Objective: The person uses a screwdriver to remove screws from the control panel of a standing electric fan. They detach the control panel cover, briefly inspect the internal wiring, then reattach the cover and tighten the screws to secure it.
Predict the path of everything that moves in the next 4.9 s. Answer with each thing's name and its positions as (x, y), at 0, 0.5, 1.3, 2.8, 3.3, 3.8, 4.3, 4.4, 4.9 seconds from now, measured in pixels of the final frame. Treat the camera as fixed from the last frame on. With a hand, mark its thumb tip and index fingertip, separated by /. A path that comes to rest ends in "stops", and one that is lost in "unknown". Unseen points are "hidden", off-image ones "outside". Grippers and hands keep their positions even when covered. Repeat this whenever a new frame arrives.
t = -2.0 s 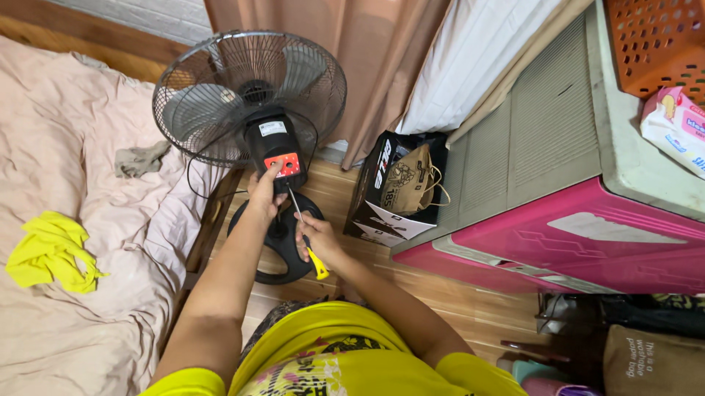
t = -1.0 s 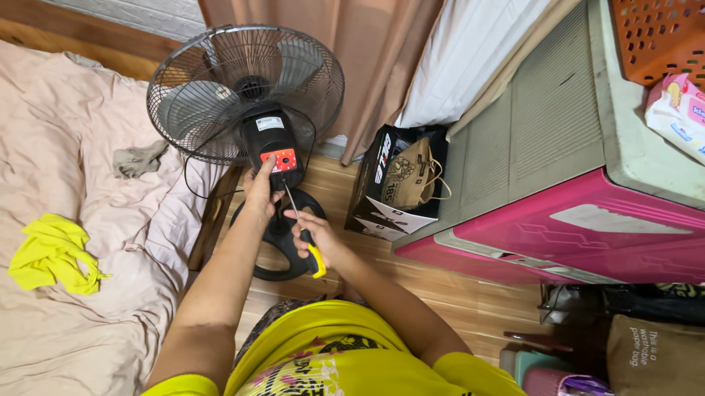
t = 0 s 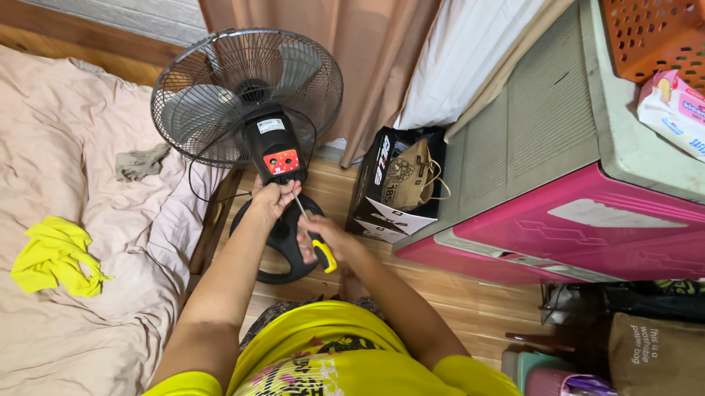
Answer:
left hand: (290, 185)/(272, 165) (277, 164)/(277, 161) (274, 155)/(276, 154) stops
right hand: (302, 224)/(301, 226) (315, 240)/(324, 222) (311, 233)/(311, 225) (313, 239)/(314, 240) (315, 242)/(314, 246) (314, 238)/(310, 245) (309, 240)/(312, 244) (315, 236)/(306, 245) (315, 236)/(308, 243)

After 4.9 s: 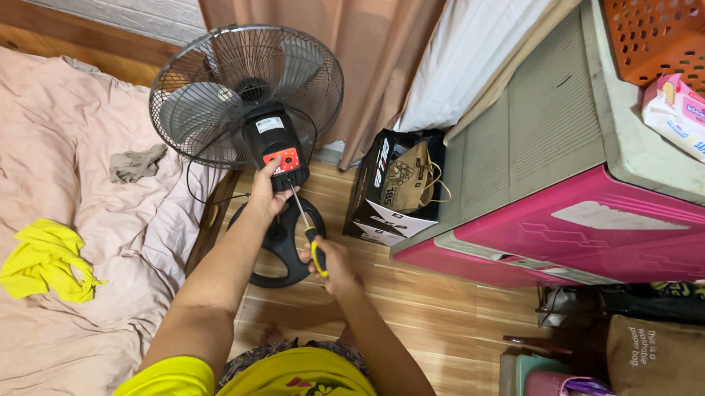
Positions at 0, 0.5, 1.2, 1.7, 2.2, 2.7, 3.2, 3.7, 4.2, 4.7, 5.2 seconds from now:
left hand: (278, 157)/(279, 156) (279, 159)/(276, 156) (279, 159)/(270, 156) (276, 148)/(284, 151) (275, 149)/(277, 152) (277, 151)/(281, 152) (297, 193)/(307, 194) (305, 189)/(306, 192) (308, 199)/(308, 201) (303, 204)/(304, 204) (306, 204)/(302, 206)
right hand: (318, 239)/(311, 245) (314, 242)/(318, 241) (317, 243)/(323, 231) (315, 237)/(323, 226) (312, 242)/(320, 237) (319, 233)/(304, 239) (318, 237)/(312, 243) (316, 236)/(315, 241) (314, 235)/(321, 236) (312, 229)/(309, 236) (306, 230)/(302, 239)

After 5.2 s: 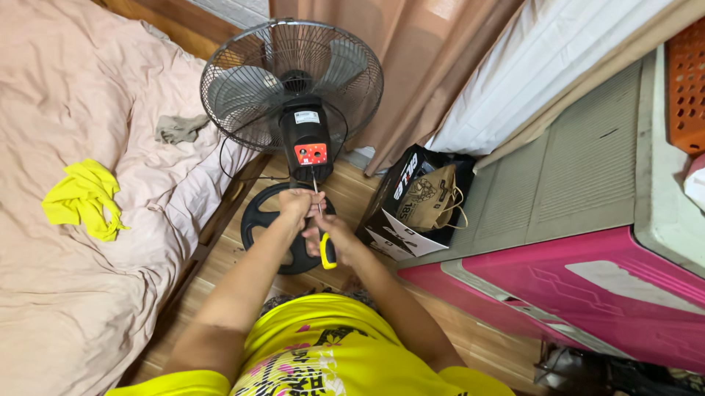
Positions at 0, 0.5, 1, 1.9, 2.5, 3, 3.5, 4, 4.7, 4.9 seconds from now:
yellow and black screwdriver: (323, 227) (321, 227) (326, 223) (324, 214) (324, 212) (324, 209) (319, 214) (321, 212) (322, 211) (319, 224)
left hand: (321, 193)/(318, 194) (321, 189)/(322, 191) (321, 186)/(322, 186) stops
right hand: (315, 218)/(309, 226) (324, 216)/(310, 221) (328, 220)/(318, 231) (317, 227)/(329, 228) (322, 228)/(335, 225) (325, 220)/(326, 226) (321, 221)/(321, 227) (327, 218)/(318, 226) (315, 222)/(317, 235) (316, 218)/(311, 229)

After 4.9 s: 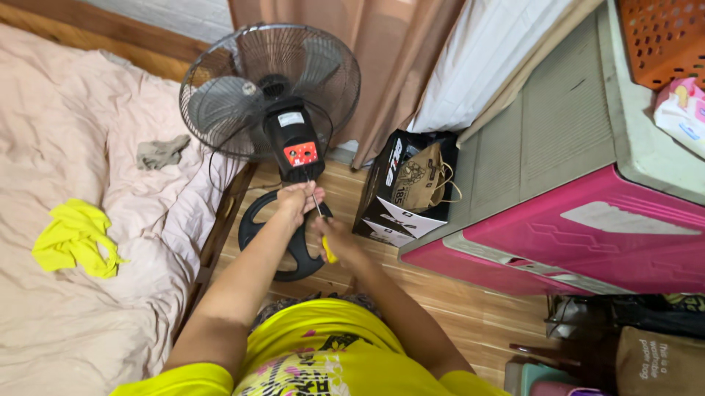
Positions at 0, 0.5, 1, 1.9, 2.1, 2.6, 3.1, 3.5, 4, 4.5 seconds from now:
left hand: (312, 184)/(314, 186) (305, 221)/(322, 232) (309, 227)/(314, 232) (323, 226)/(310, 230) (322, 223)/(310, 226) (313, 231)/(323, 238) (315, 223)/(327, 235) (326, 223)/(330, 240) (323, 230)/(334, 236) (329, 223)/(323, 230)
right hand: (318, 218)/(314, 230) (312, 226)/(308, 234) (309, 142)/(300, 158) (308, 144)/(312, 156) (305, 179)/(304, 193) (305, 207)/(301, 213) (310, 198)/(302, 201) (315, 181)/(312, 189) (297, 151)/(319, 144) (296, 151)/(314, 150)

